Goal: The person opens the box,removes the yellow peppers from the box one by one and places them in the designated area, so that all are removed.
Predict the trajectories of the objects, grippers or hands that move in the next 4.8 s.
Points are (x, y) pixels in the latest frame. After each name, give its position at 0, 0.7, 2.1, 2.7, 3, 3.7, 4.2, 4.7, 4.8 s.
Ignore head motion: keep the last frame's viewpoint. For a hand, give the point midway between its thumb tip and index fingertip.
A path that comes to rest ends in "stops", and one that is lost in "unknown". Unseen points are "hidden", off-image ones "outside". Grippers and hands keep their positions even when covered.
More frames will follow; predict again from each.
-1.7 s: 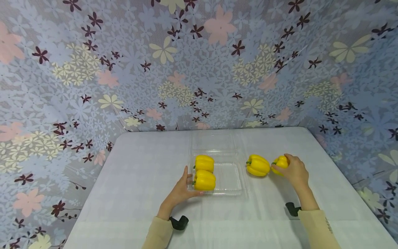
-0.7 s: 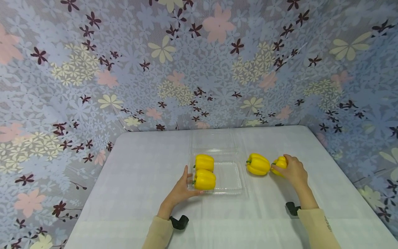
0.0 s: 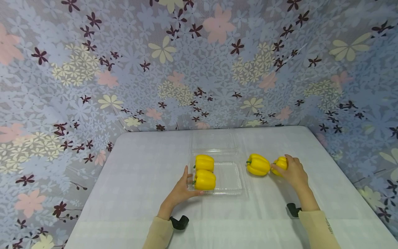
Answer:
right hand: (282, 159) (283, 154) (233, 158) (215, 168) (211, 172) (206, 176) stops

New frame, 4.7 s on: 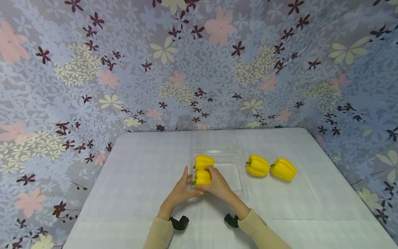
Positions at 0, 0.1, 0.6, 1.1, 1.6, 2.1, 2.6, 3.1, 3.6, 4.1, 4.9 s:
yellow bell pepper: (203, 180) (204, 179) (204, 179) (203, 176) (207, 174) (213, 172) (222, 170) (231, 168) (241, 167) (249, 167) (261, 174)
right hand: (205, 177) (206, 177) (205, 176) (206, 174) (209, 171) (214, 168) (223, 167) (232, 164) (243, 163) (252, 163) (263, 168)

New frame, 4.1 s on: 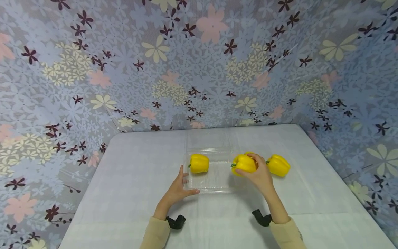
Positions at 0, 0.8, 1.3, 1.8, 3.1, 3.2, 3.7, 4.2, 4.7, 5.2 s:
yellow bell pepper: (244, 165) (255, 171) (261, 176) (261, 182) (259, 186) stops
right hand: (246, 161) (257, 166) (263, 170) (263, 176) (262, 180) (262, 180) (264, 178) (266, 164) (256, 153) (236, 144)

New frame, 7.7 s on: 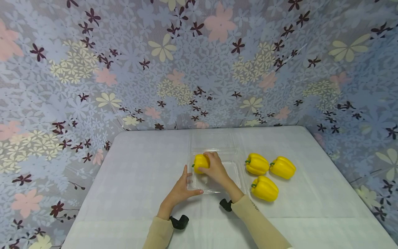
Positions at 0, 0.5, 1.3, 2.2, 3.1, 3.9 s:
yellow bell pepper: (202, 164) (201, 164) (202, 167) (218, 157) (244, 151) (263, 155)
right hand: (205, 160) (204, 163) (204, 167) (220, 156) (247, 149) (266, 152)

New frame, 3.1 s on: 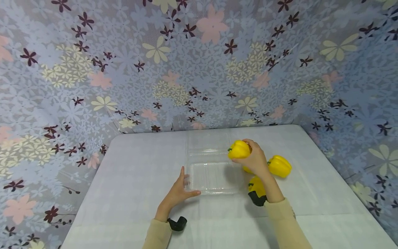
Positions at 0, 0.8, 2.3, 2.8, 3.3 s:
yellow bell pepper: (239, 151) (259, 154) (295, 181) (295, 188) (294, 189)
right hand: (242, 149) (261, 151) (297, 176) (298, 183) (297, 185)

